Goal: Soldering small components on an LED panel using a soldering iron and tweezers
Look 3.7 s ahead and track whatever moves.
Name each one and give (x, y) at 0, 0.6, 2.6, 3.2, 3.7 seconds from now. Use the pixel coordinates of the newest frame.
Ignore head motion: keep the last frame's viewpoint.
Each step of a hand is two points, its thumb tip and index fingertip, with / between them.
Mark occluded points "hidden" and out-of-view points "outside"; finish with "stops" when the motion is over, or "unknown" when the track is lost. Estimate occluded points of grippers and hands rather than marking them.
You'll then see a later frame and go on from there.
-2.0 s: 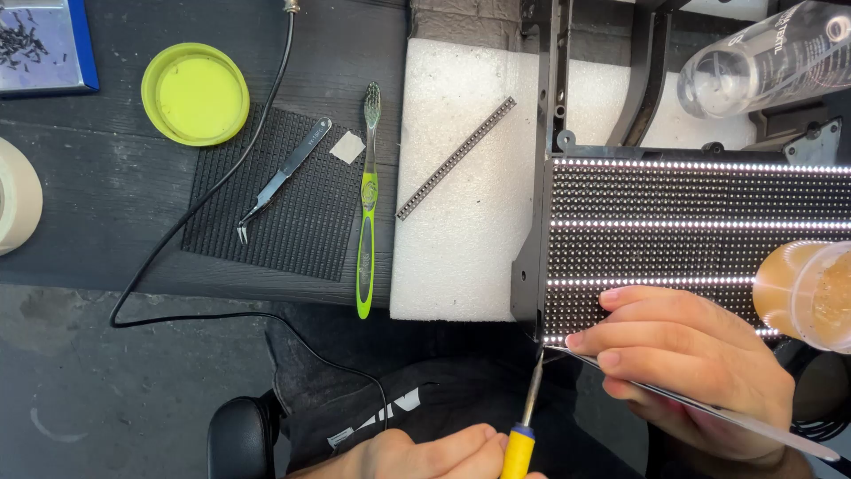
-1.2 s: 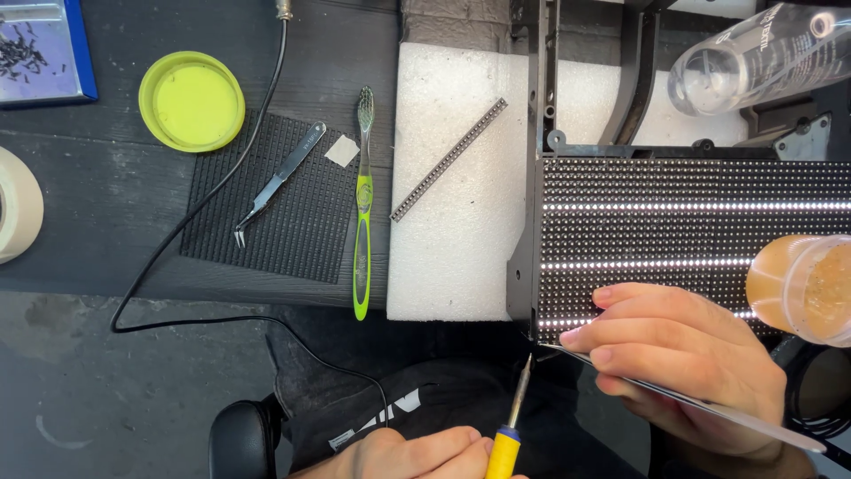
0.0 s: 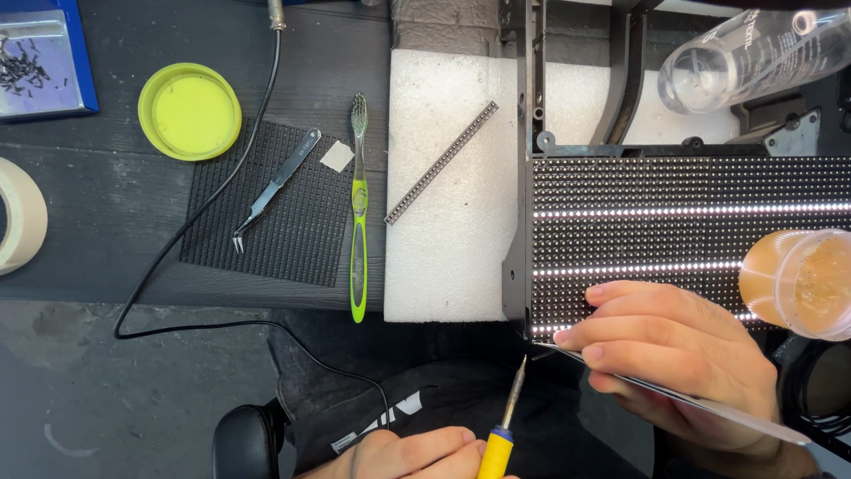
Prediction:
yellow-handled soldering iron: (499, 446) (501, 448) outside (566, 468) (548, 463)
silver curved tweezers with perforated handle: (672, 394) (672, 396) outside (477, 405) (489, 388)
left hand: (464, 445)/(474, 442) (465, 444)/(475, 444) outside (554, 445)/(532, 387) (556, 441)/(553, 378)
right hand: (602, 383)/(586, 357) (604, 385)/(592, 358) outside (579, 456)/(549, 469) (607, 404)/(584, 411)

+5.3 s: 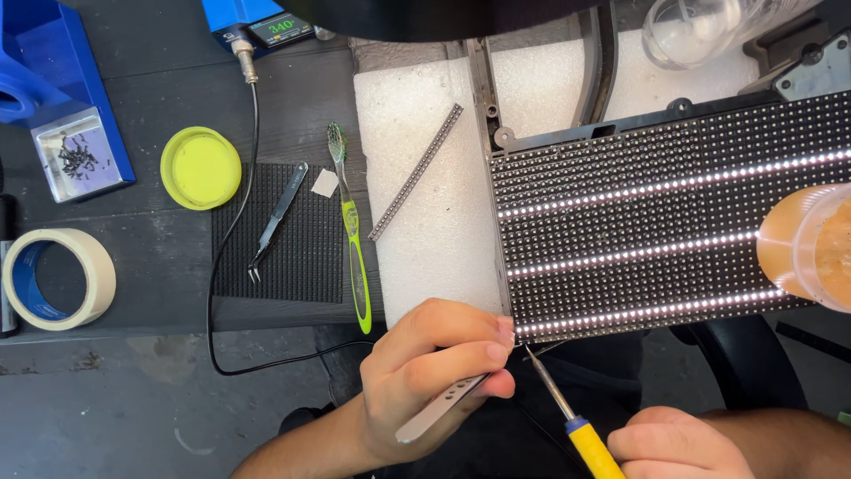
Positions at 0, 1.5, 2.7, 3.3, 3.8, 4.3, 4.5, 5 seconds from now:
yellow-handled soldering iron: (585, 438) (578, 435) (573, 432) stops
right hand: (650, 457)/(622, 445) (640, 473)/(625, 464) (636, 459)/(610, 451) (636, 462)/(608, 453) (627, 449)/(609, 448) (634, 448)/(606, 461) (633, 449)/(604, 455) (628, 448)/(607, 453)

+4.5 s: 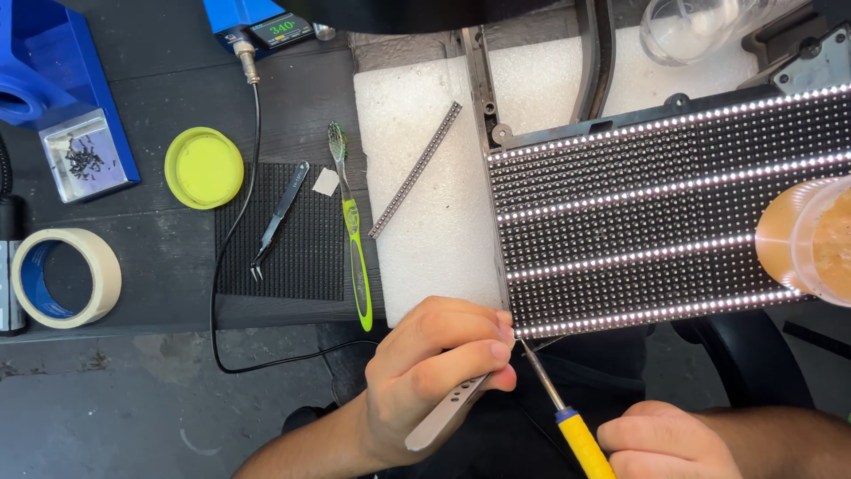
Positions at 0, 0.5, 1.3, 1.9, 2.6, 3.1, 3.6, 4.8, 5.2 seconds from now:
yellow-handled soldering iron: (573, 427) (573, 427) (573, 428) (589, 435) (592, 438) (549, 448) (494, 446) (465, 441) (420, 411)
silver curved tweezers with perforated handle: (460, 394) (460, 394) (461, 394) (460, 398) (456, 400) (458, 425) outside outside outside
left hand: (508, 374)/(502, 349) (508, 374)/(502, 349) (508, 375)/(502, 350) (505, 378)/(500, 353) (502, 382)/(497, 358) outside/(440, 442) (451, 451)/(486, 478) (471, 473)/(501, 477) outside/(425, 478)
right hand: (636, 448)/(607, 455) (630, 447)/(609, 452) (633, 450)/(605, 461) (644, 454)/(620, 452) (647, 468)/(628, 458) (602, 475)/outside outside outside/(529, 467) outside/(722, 419)

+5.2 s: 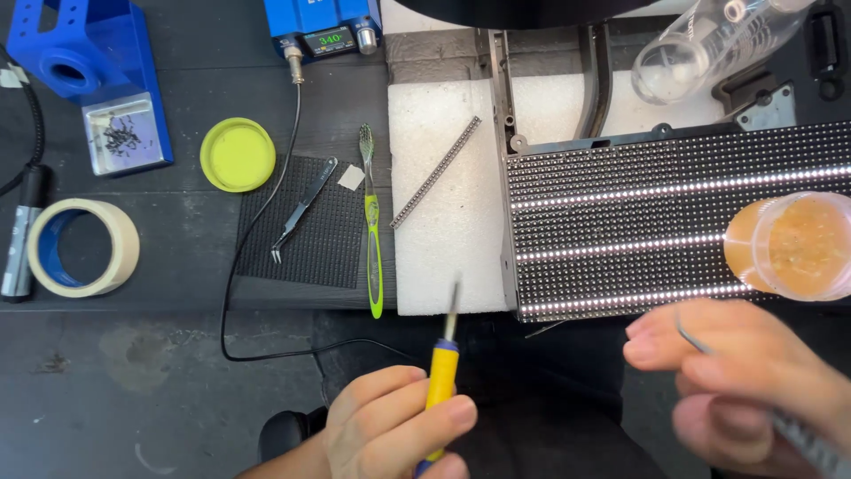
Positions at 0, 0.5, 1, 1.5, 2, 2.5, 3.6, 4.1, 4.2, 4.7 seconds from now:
yellow-handled soldering iron: (444, 362) (481, 410) (496, 409) (494, 401) (497, 402) (491, 395) (502, 396) stops
silver curved tweezers with perforated handle: (791, 428) (669, 355) (607, 318) (598, 314) (596, 314) (592, 313) stops
left hand: (458, 460)/(448, 417) (473, 432)/(494, 430) (481, 437)/(494, 416) (484, 423)/(496, 410) (494, 425)/(489, 411) (497, 414)/(493, 419) (508, 431)/(508, 427) stops
right hand: (723, 408)/(695, 360) (640, 349)/(611, 329) (561, 326)/(557, 309) (554, 321)/(553, 301) (553, 321)/(552, 303) (551, 320)/(549, 303) stops

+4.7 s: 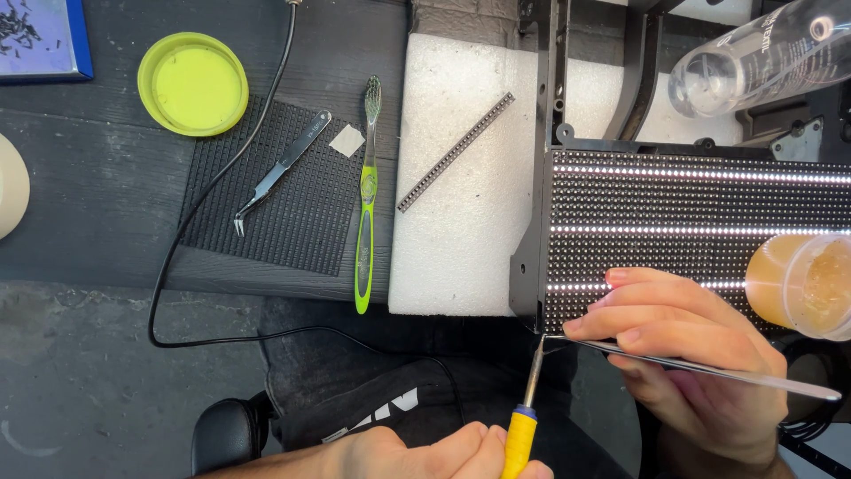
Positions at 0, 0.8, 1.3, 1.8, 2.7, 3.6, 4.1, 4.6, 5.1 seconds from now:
yellow-handled soldering iron: (523, 427) (524, 428) (525, 427) (525, 428) (522, 429) hidden hidden (488, 450) (466, 442)
silver curved tweezers with perforated handle: (691, 366) (692, 366) (693, 367) (694, 367) (691, 368) (689, 364) (689, 370) (747, 368) (765, 371)
right hand: (629, 365)/(628, 345) (630, 365)/(630, 345) (627, 366)/(629, 344) (629, 365)/(630, 344) (628, 365)/(627, 348) (627, 362)/(628, 340) (627, 366)/(624, 350) (681, 375)/(674, 347) (703, 379)/(686, 355)

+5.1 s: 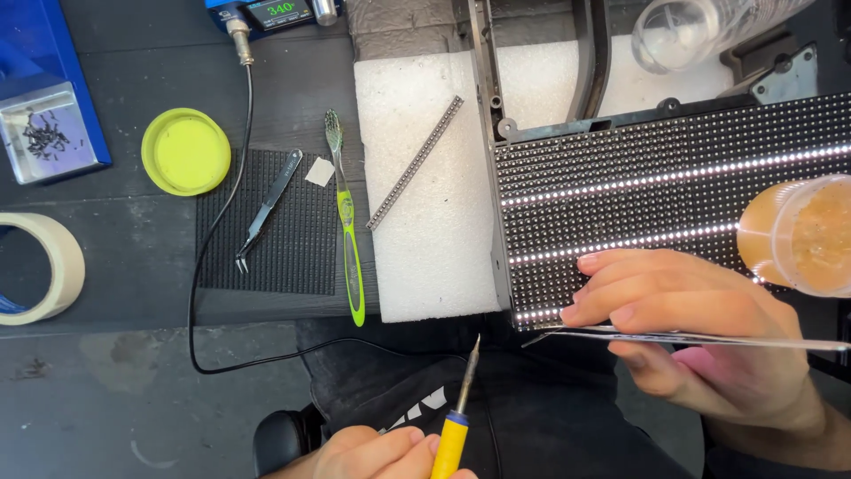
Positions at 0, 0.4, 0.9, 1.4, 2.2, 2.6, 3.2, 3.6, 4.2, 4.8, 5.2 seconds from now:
yellow-handled soldering iron: (453, 434) (505, 419) (603, 451) (485, 450) (492, 420) (483, 419) (488, 416) (490, 417) (488, 411) stops
silver curved tweezers with perforated handle: (691, 339) outside (621, 434) (698, 369) (612, 342) stops
left hand: (447, 444)/(459, 463) (420, 459)/(442, 470) outside (467, 462)/(493, 478) (463, 423)/(494, 434) (470, 432)/(483, 436) (475, 433)/(493, 441) (473, 426)/(502, 447) (506, 440)/(503, 453) (506, 430)/(505, 448) (502, 427)/(508, 448)
right hand: (628, 354)/(615, 331) outside/(588, 472) outside (636, 371)/(626, 340) (564, 349)/(548, 318) stops

